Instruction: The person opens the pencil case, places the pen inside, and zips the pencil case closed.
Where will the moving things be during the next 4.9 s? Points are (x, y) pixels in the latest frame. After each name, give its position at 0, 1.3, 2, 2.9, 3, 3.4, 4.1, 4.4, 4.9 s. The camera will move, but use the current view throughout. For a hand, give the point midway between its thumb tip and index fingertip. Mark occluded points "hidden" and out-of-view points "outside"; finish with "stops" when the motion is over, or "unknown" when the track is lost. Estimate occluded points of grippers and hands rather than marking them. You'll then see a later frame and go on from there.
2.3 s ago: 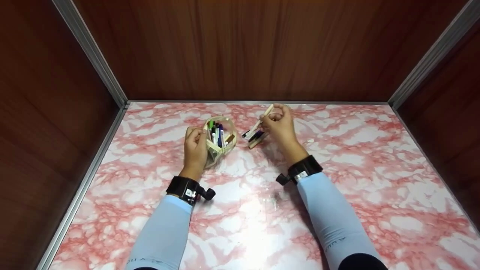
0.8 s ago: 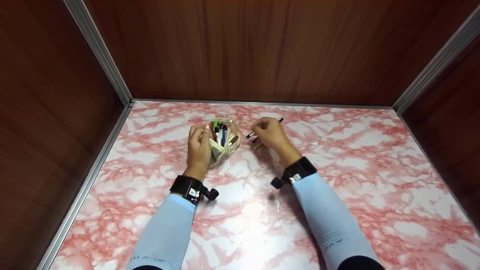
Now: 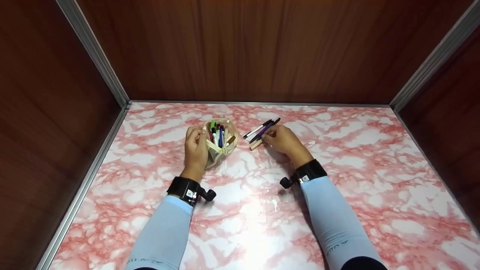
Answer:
beige pen with tan tip: (261, 141) (277, 141) (266, 129) (231, 130) (227, 132) hidden hidden hidden hidden
right hand: (267, 134) (281, 129) (275, 116) (242, 120) (237, 122) (225, 133) (264, 127) (268, 128) (271, 130)

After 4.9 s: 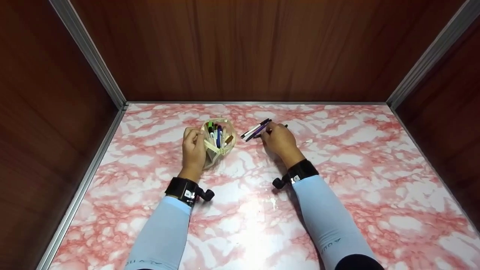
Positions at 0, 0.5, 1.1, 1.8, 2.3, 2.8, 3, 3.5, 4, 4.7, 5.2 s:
black pen: (271, 132) (275, 134) (276, 140) (274, 130) (261, 126) (239, 128) (232, 129) (218, 135) hidden hidden hidden
right hand: (268, 129) (277, 129) (282, 130) (283, 116) (271, 114) (250, 116) (241, 119) (225, 129) (248, 126) (261, 130) (266, 130)

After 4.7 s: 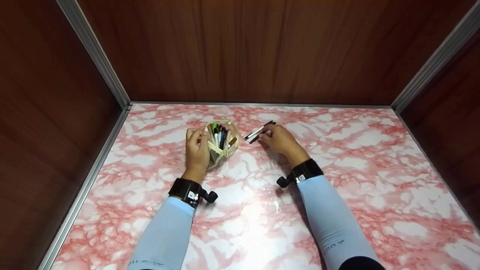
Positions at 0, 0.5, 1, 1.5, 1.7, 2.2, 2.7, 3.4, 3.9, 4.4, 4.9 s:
purple pen: (261, 135) (264, 138) (269, 143) (274, 148) (274, 148) (262, 134) (251, 130) (228, 135) (217, 143) hidden hidden
right hand: (265, 132) (270, 132) (274, 135) (276, 136) (277, 134) (271, 121) (264, 116) (243, 125) (230, 137) (246, 133) (253, 131)

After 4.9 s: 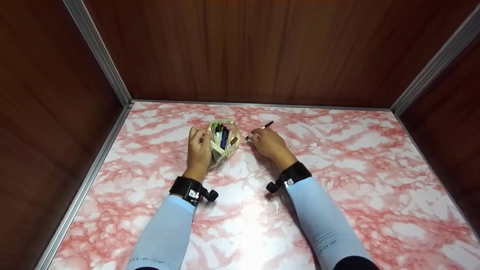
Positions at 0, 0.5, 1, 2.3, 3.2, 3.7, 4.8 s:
translucent cream zippered pencil case: (223, 142) (223, 141) (223, 142) (223, 142) (223, 144) (223, 144) (237, 136)
white pen with black cap: (259, 130) (269, 133) (276, 132) (261, 130) (226, 140) hidden hidden
left hand: (215, 133) (214, 134) (215, 134) (216, 133) (220, 135) (216, 131) (238, 142)
right hand: (254, 131) (269, 137) (279, 131) (266, 125) (233, 143) (228, 147) (244, 140)

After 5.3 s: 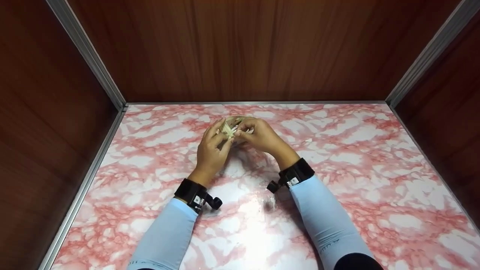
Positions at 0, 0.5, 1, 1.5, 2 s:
translucent cream zippered pencil case: (233, 131) (237, 131) (246, 132) (250, 133) (256, 136)
right hand: (240, 132) (248, 127) (267, 119) (284, 111) (288, 109)

